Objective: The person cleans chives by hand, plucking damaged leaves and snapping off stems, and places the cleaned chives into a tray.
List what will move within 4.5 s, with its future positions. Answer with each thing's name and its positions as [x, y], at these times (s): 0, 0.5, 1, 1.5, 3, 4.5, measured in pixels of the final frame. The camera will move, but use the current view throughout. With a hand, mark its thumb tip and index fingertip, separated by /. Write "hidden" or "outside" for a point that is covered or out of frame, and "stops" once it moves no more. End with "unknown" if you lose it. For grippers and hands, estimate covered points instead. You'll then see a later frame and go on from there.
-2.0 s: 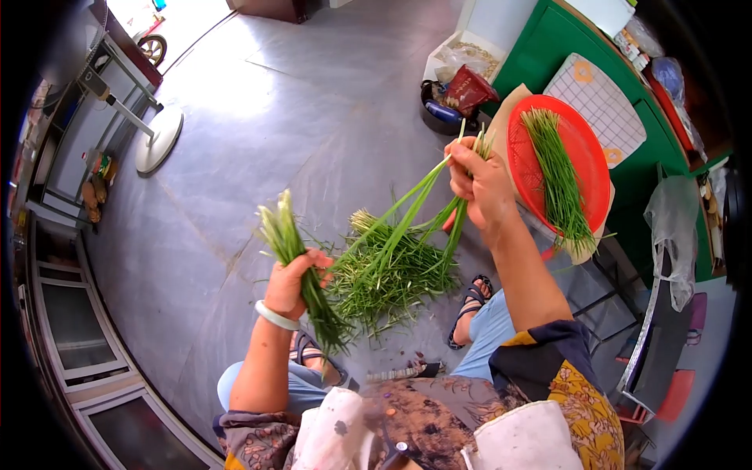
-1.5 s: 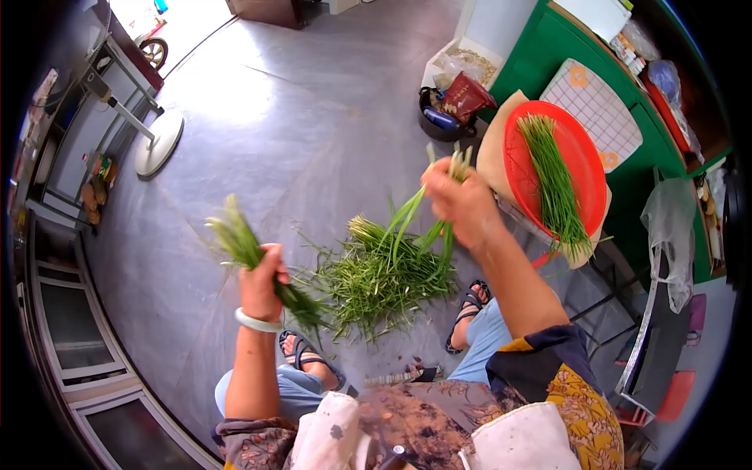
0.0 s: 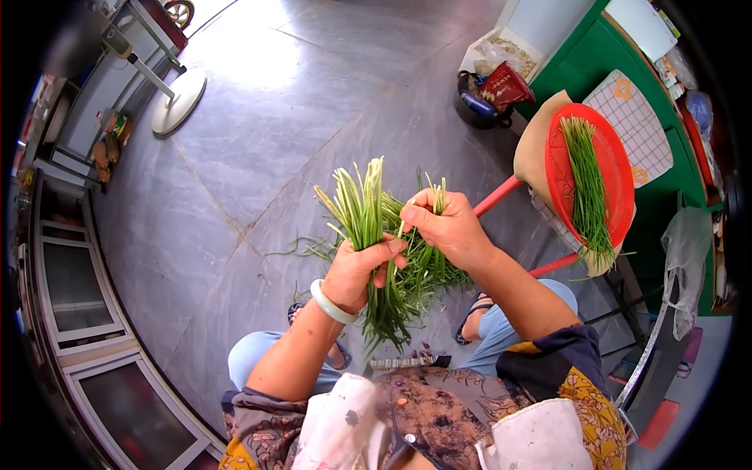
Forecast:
left hand: [397, 243]/[400, 245] [386, 240]/[392, 245] [391, 238]/[405, 246] [388, 234]/[404, 233] [383, 244]/[383, 237] [390, 242]/[391, 242]
right hand: [407, 208]/[406, 216] [426, 188]/[412, 194] [426, 188]/[416, 197] [419, 196]/[413, 196] [396, 227]/[396, 232] [402, 220]/[396, 228]

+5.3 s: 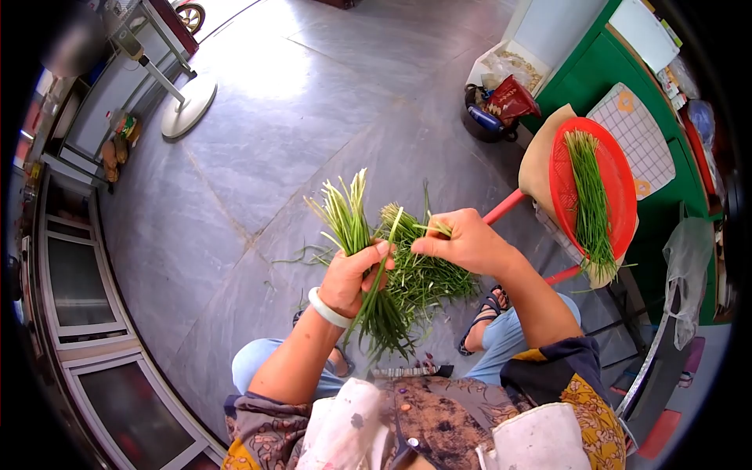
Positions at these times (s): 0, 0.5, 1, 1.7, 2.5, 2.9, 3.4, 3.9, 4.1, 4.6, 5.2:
large bunch of chives: [362, 256] [385, 262] [378, 265] [366, 258] [370, 262] [365, 261] [389, 260] [375, 259] [377, 257] stops
small bunch of chives: [444, 244] [460, 214] [529, 180] [498, 215] [474, 229] [463, 254] [436, 243] [443, 242] [448, 240] [454, 232] [436, 248]
left hand: [383, 245]/[390, 249] [409, 261]/[414, 265] [402, 270]/[405, 274] [375, 250]/[395, 253] [375, 247]/[403, 247] [378, 244]/[393, 245] [418, 262]/[418, 259] [398, 252]/[406, 255] [402, 251]/[408, 257] [398, 249]/[403, 250] [402, 248]/[403, 248]
right hand: [420, 247]/[435, 247] [475, 163]/[465, 176] [592, 144]/[581, 147] [500, 171]/[477, 189] [463, 193]/[451, 200] [456, 251]/[446, 239] [408, 228]/[416, 237] [421, 217]/[412, 227] [430, 208]/[424, 217] [441, 199]/[437, 205] [412, 234]/[409, 244]

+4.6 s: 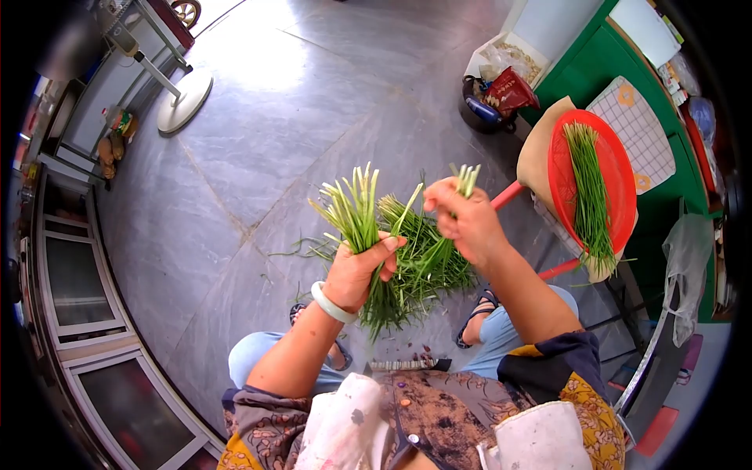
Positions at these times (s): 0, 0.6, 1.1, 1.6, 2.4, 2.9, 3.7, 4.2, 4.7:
small bunch of chives: [451, 223] [432, 239] [428, 241] [429, 242] [423, 253] [438, 236] [433, 238] [431, 231] [431, 246]
right hand: [438, 189]/[433, 196] [408, 225]/[405, 235] [411, 226]/[404, 232] [409, 229]/[402, 233] [403, 231]/[403, 235] [427, 199]/[428, 200] [415, 212]/[417, 229] [429, 190]/[420, 218] [407, 219]/[404, 223]

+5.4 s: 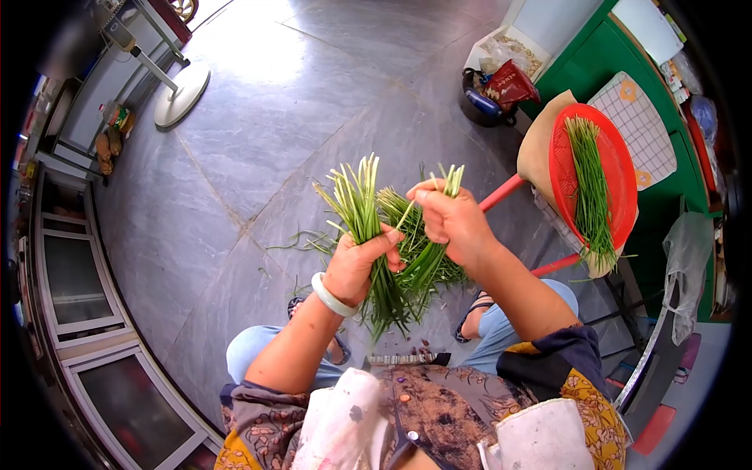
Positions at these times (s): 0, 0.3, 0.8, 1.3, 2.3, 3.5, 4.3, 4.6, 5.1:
small bunch of chives: [437, 233] [427, 241] [436, 230] [425, 240] [422, 243] [424, 244] [422, 242] [425, 236] [440, 221]
right hand: [422, 193]/[415, 197] [407, 208]/[393, 214] [424, 190]/[420, 192] [403, 217]/[400, 219] [403, 223]/[398, 227] [405, 220]/[405, 229] [405, 221]/[408, 231] [410, 216]/[418, 227] [428, 204]/[429, 208]

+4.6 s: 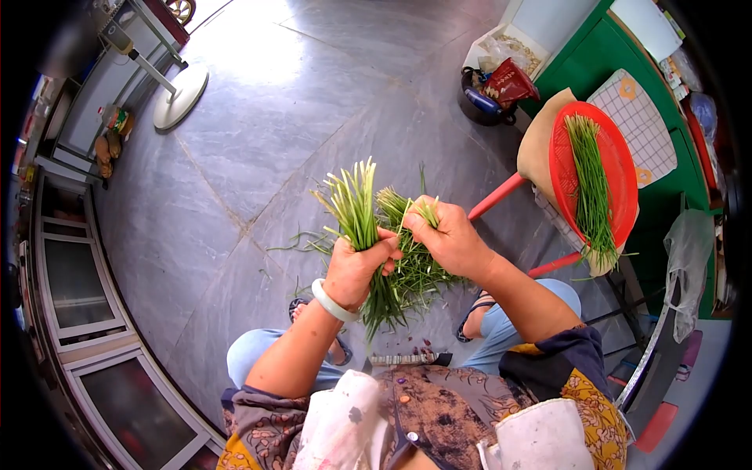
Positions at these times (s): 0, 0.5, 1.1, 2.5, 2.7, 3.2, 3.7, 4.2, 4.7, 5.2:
large bunch of chives: [364, 242] [361, 244] [370, 243] [364, 251] [353, 249] [359, 247] [373, 241] [382, 239] [372, 231] [371, 226]
small bunch of chives: [425, 237] [440, 221] [436, 230] [519, 178] [526, 175] [519, 177] [519, 173] [526, 180] [509, 180] [507, 182]
left hand: [393, 242]/[394, 239] [385, 236]/[389, 234] [395, 239]/[399, 238] [388, 249]/[390, 252] [376, 240]/[379, 245] [382, 241]/[384, 239] [401, 237]/[406, 240] [408, 240]/[418, 233] [392, 218]/[396, 202] [396, 217]/[400, 207]
right hand: [410, 217]/[418, 228] [428, 204]/[429, 209] [419, 207]/[414, 207] [576, 129]/[564, 135] [593, 134]/[580, 137] [587, 130]/[576, 132] [595, 126]/[590, 131] [599, 123]/[600, 132] [582, 117]/[582, 125] [580, 116]/[579, 123]

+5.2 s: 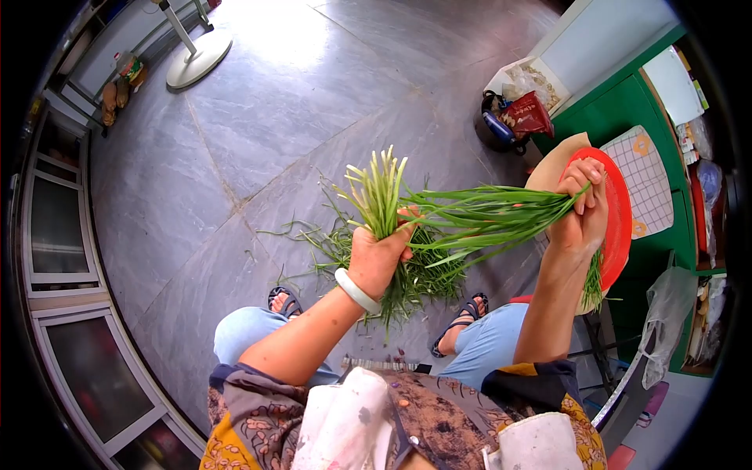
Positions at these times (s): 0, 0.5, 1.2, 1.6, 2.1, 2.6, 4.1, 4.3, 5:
large bunch of chives: [384, 229] [385, 227] [369, 233] [375, 233] [393, 244] [344, 235] [383, 240] [381, 240] [366, 239]
small bunch of chives: [524, 211] [522, 210] [532, 201] [512, 217] [458, 232] [499, 229] [446, 248] stops
left hand: [411, 225]/[416, 215] [412, 228]/[416, 223] [388, 211]/[392, 217] [398, 221]/[400, 223] [417, 246]/[423, 238] [366, 212]/[367, 214] [414, 250]/[415, 243] [410, 249]/[410, 241] [395, 234]/[396, 231]
right hand: [603, 166]/[602, 172] [603, 165]/[600, 169] [620, 170]/[609, 171] [526, 172]/[504, 186] [439, 200]/[433, 207] [523, 177]/[511, 181] [427, 235]/[423, 222] [434, 227]/[434, 215] [430, 240]/[436, 238]

